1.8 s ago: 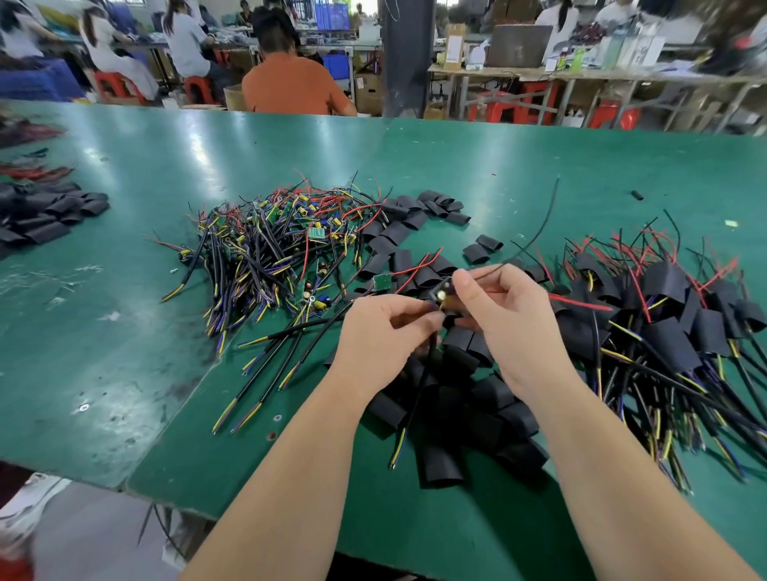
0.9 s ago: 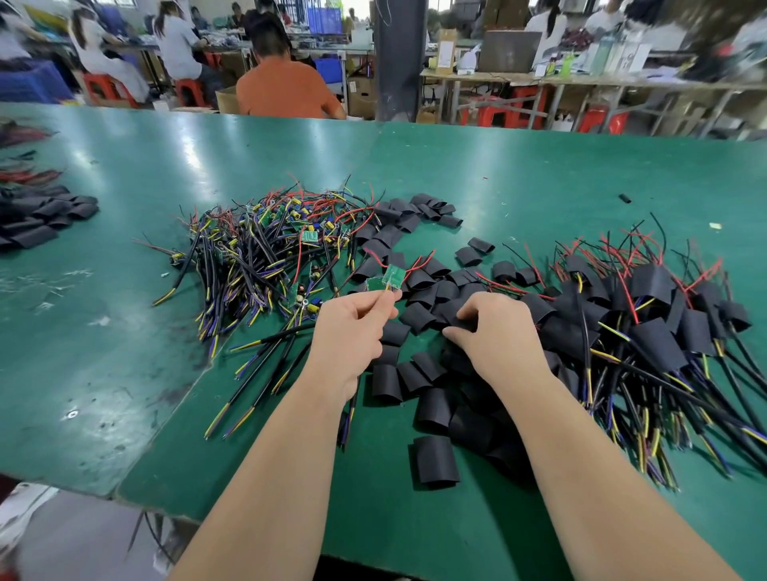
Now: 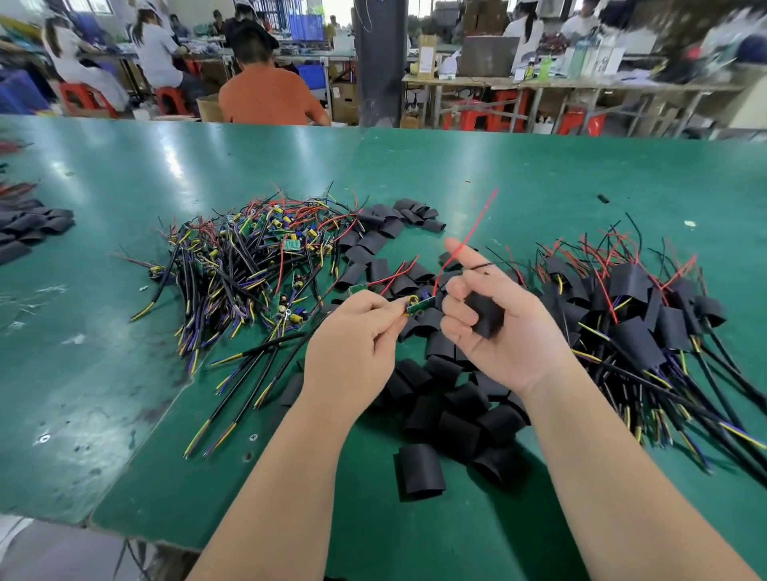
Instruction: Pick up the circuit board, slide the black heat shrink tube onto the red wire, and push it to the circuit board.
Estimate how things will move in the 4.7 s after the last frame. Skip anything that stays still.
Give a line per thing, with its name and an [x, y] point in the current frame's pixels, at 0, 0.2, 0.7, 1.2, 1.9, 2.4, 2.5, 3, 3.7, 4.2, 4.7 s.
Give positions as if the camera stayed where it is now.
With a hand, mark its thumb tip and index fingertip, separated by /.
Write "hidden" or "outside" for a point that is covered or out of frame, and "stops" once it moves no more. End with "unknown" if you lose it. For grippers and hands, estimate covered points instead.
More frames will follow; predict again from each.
small circuit board with red and black wires: [419, 304] [405, 296] [400, 303] [377, 291] [364, 289] [374, 294] [376, 295] [380, 304] [383, 305] [397, 306] [412, 300]
black heat shrink tube: [484, 314] [474, 319] [448, 329] [501, 293] [481, 290] [469, 325] [470, 323] [469, 334] [500, 283] [436, 313] [484, 276]
left hand: [398, 315]/[404, 301] [402, 310]/[397, 272] [403, 298]/[426, 302] [372, 286]/[391, 308] [360, 287]/[370, 311] [367, 285]/[383, 311] [369, 285]/[387, 313] [379, 288]/[380, 327] [380, 288]/[389, 320] [405, 304]/[407, 323] [403, 324]/[401, 296]
right hand: [460, 280]/[442, 246] [450, 267]/[467, 296] [421, 290]/[430, 305] [520, 254]/[498, 279] [499, 256]/[474, 295] [453, 305]/[421, 275] [463, 305]/[431, 275] [458, 308]/[462, 300] [515, 256]/[497, 273] [431, 309]/[430, 293] [474, 277]/[478, 249]

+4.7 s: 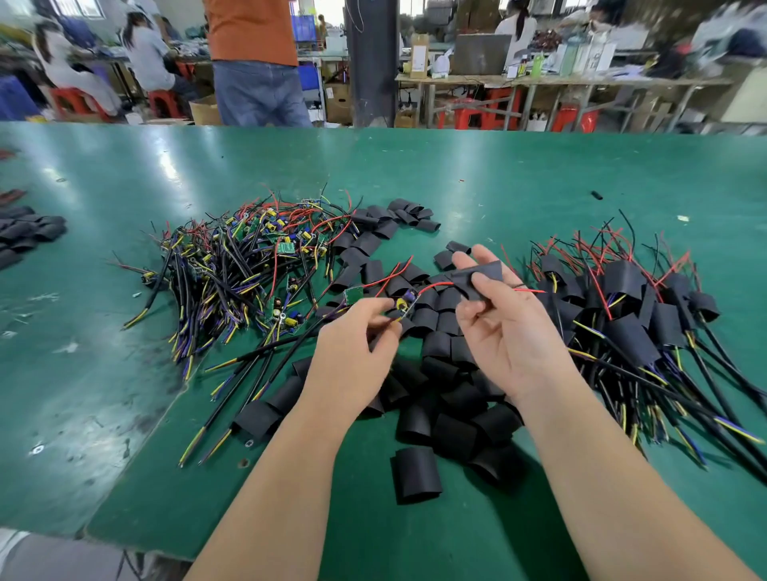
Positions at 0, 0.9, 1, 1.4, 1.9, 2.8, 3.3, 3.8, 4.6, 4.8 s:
small circuit board with red and black wires: [405, 303] [415, 303] [417, 305] [425, 315] [427, 329] [416, 308] [418, 314] [520, 242] hidden hidden
black heat shrink tube: [476, 278] [458, 286] [456, 285] [458, 291] [439, 316] [434, 301] [421, 312] [522, 237] hidden hidden
left hand: [397, 327]/[395, 298] [397, 308]/[405, 301] [401, 311]/[407, 304] [410, 324]/[416, 319] [417, 333]/[423, 333] [403, 312]/[403, 321] [405, 317]/[374, 298] [364, 286]/[362, 298] [341, 319]/[339, 311] [336, 323]/[336, 310]
right hand: [467, 279]/[470, 251] [455, 287]/[446, 264] [456, 286]/[445, 262] [454, 289]/[447, 264] [437, 320]/[423, 279] [441, 291]/[419, 278] [409, 316]/[410, 274] [514, 243]/[519, 248] [565, 306]/[546, 279] [542, 329]/[511, 318]

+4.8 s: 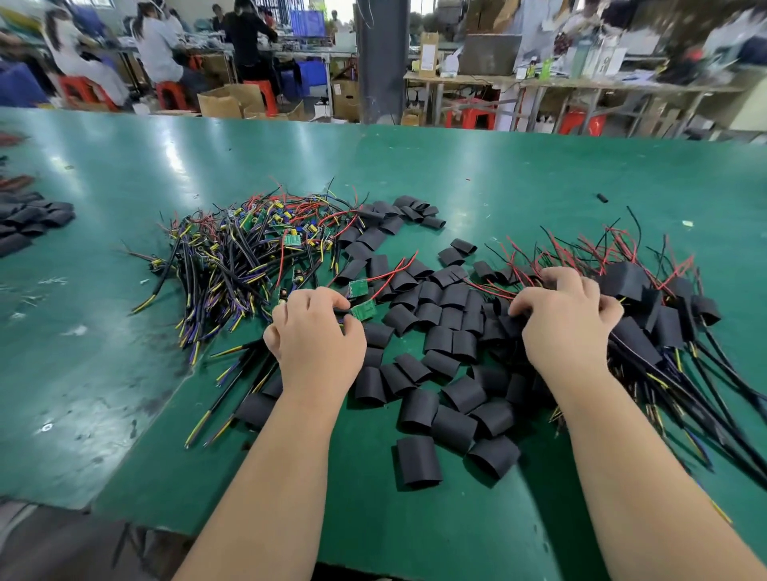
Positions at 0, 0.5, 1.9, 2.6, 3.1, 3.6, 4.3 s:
small circuit board with red and black wires: [363, 310] [363, 310] [351, 272] [418, 304] [434, 290] [378, 288] [345, 264]
small circuit board with red and black wires: [357, 287] [357, 287] hidden [346, 258] [294, 307] stops
left hand: [341, 314]/[342, 301] [322, 321]/[312, 297] [328, 283]/[327, 285] [305, 275]/[314, 271] [402, 296]/[410, 311] [356, 296]/[373, 292] [315, 289]/[336, 291]
right hand: [545, 326]/[515, 315] [421, 331]/[441, 305] [440, 318]/[423, 310] [417, 302]/[414, 291] [444, 284]/[437, 271] [405, 320]/[416, 312] [370, 454]/[349, 351]

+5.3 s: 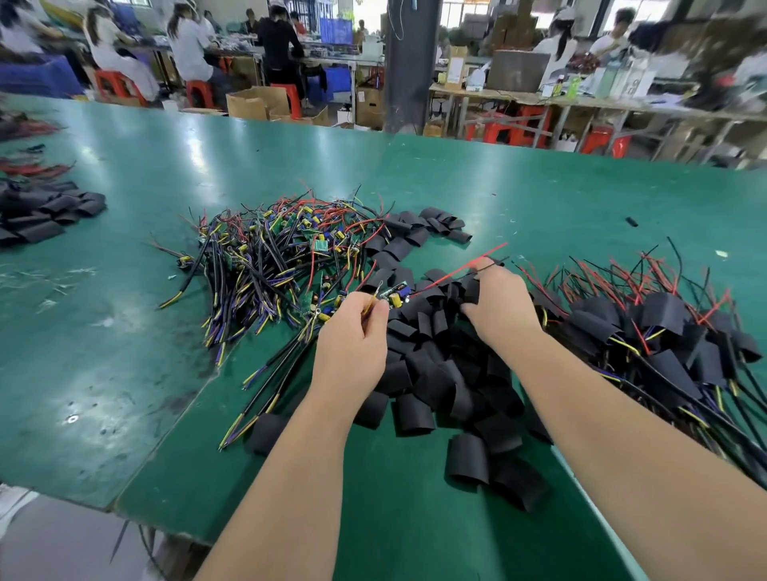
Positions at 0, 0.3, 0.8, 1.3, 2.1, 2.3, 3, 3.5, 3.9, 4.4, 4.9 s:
small circuit board with red and black wires: [399, 296] [392, 288] [402, 290] [402, 285] [406, 287] [421, 297] [441, 322] [447, 321] [448, 321] [455, 329] [454, 327]
black heat shrink tube: hidden hidden hidden hidden [533, 321] [581, 301] [603, 294] [515, 307] [494, 315] [473, 325] [482, 319]
left hand: [380, 299]/[381, 320] [371, 292]/[378, 318] [378, 294]/[386, 323] [380, 287]/[393, 321] [385, 290]/[400, 325] [397, 299]/[406, 331] [417, 317]/[418, 352] [423, 315]/[427, 353] [424, 313]/[427, 348] [432, 320]/[441, 353] [436, 326]/[444, 322]
right hand: [467, 304]/[472, 270] [468, 297]/[465, 288] [475, 367]/[462, 357] [459, 364]/[453, 318] [492, 325]/[504, 309] [624, 279]/[574, 278] [644, 270]/[607, 261] [512, 309]/[513, 289] [491, 322]/[490, 304] [474, 329]/[467, 317] [483, 313]/[479, 318]

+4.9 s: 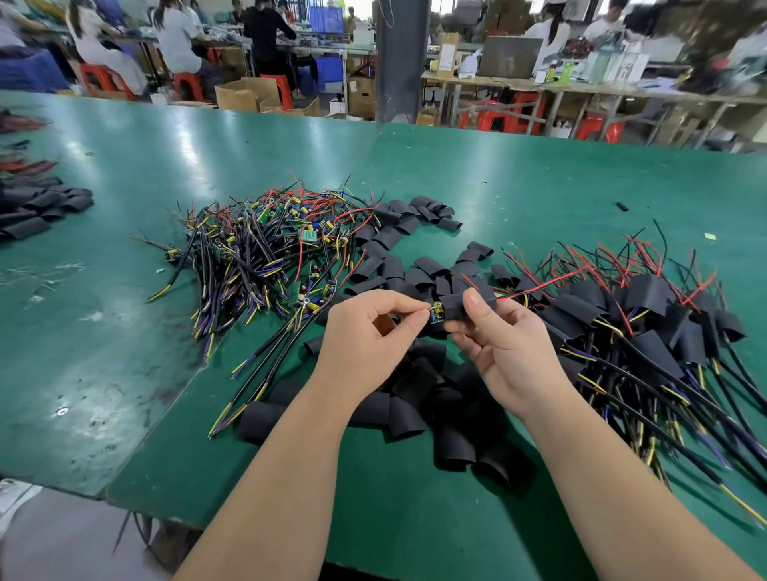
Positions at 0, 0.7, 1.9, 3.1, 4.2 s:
small circuit board with red and black wires: [440, 311] [485, 281] hidden hidden hidden
black heat shrink tube: [467, 303] [492, 278] hidden hidden hidden
small circuit board with red and black wires: [309, 305] hidden [329, 306] [442, 318] [398, 274]
left hand: [422, 311]/[431, 306] [404, 297]/[388, 276] [316, 308]/[313, 313] [417, 309]/[422, 311] [382, 284]/[386, 288]
right hand: [468, 297]/[465, 302] [478, 285]/[502, 283] [525, 297]/[513, 285] [450, 312]/[447, 305] [369, 382]/[352, 351]

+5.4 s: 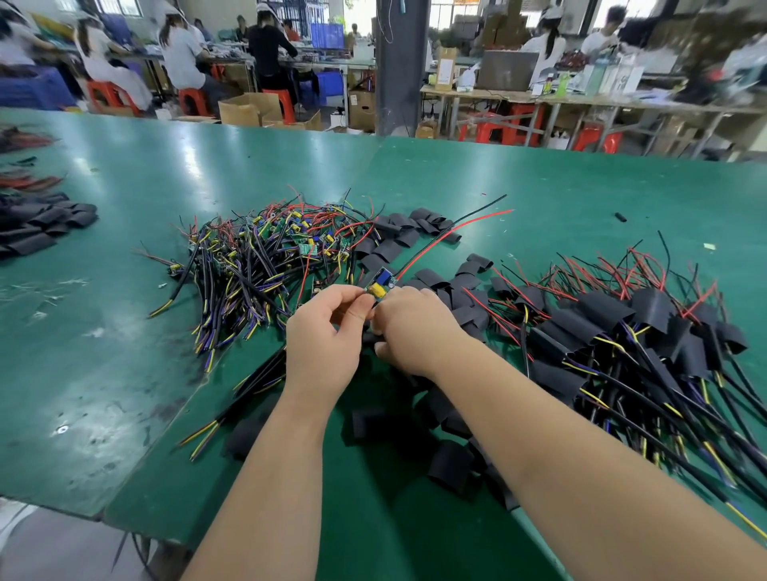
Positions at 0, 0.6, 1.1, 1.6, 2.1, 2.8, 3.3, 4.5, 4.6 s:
small circuit board with red and black wires: [381, 284] [390, 293] [395, 300] [405, 308] [419, 330] [439, 326] [441, 328] [556, 257] [607, 249]
black heat shrink tube: hidden [546, 287] [554, 272] [569, 270] [580, 279] [480, 310] [456, 322] [558, 252] [608, 244]
left hand: [364, 296]/[372, 299] [372, 299]/[382, 303] [378, 305]/[390, 311] [388, 310]/[399, 316] [397, 328]/[405, 338] [420, 328]/[430, 343] [425, 334]/[434, 342] [337, 293]/[345, 292] [328, 311]/[331, 298]
right hand: [368, 334]/[381, 325] [576, 270]/[570, 267] [569, 274]/[570, 265] [570, 280]/[584, 261] [561, 291]/[590, 244] [484, 308]/[472, 296] [451, 320]/[445, 316] [564, 263]/[574, 262] [612, 250]/[637, 257]

